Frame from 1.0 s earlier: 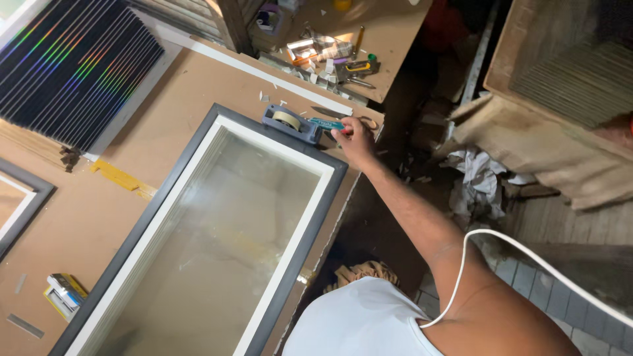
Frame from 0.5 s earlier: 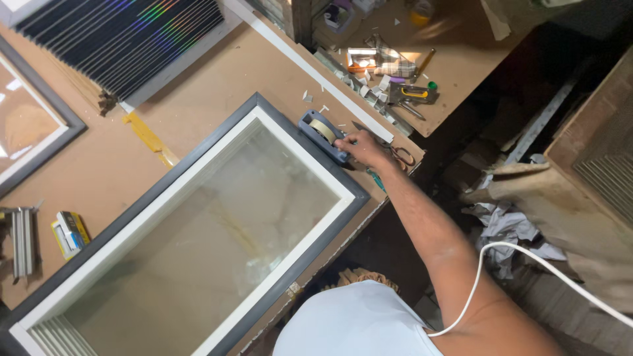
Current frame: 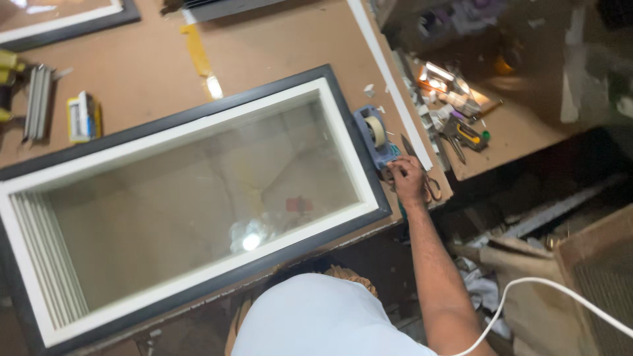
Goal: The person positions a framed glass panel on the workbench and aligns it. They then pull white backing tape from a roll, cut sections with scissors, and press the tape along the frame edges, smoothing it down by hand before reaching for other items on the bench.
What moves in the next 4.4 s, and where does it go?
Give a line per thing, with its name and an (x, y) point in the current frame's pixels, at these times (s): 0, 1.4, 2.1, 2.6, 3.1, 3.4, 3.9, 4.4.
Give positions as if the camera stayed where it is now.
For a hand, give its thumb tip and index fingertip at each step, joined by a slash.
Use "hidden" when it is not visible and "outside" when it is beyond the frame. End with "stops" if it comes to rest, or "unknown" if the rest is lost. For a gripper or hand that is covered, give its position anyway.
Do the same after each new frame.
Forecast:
left hand: (78, 341)/(73, 347) (53, 202)/outside (42, 203)/outside (57, 201)/(5, 190) (59, 200)/(6, 189) (41, 219)/outside (114, 239)/(73, 231) unknown
right hand: (389, 163)/(391, 162) outside outside (48, 175)/outside (130, 177)/(88, 168) (197, 217)/(175, 197) (341, 253)/(351, 235) (396, 310)/(402, 299)

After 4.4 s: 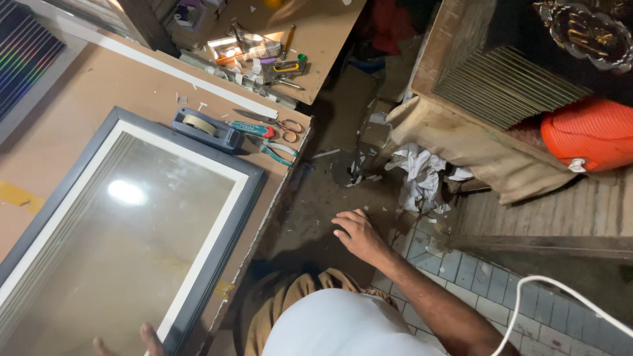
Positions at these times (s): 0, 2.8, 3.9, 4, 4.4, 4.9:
checked cloth rag: (259, 45) (259, 45) (245, 14) (250, 85) (265, 121) (274, 59)
orange pencil-like tool: (289, 41) (289, 41) (289, 41) (289, 41) (287, 29) outside
right hand: (336, 232)/(334, 221) (382, 50)/(403, 40) (255, 14)/(253, 8) (266, 41)/(259, 35) (286, 25)/(285, 23) (266, 52)/(257, 46)

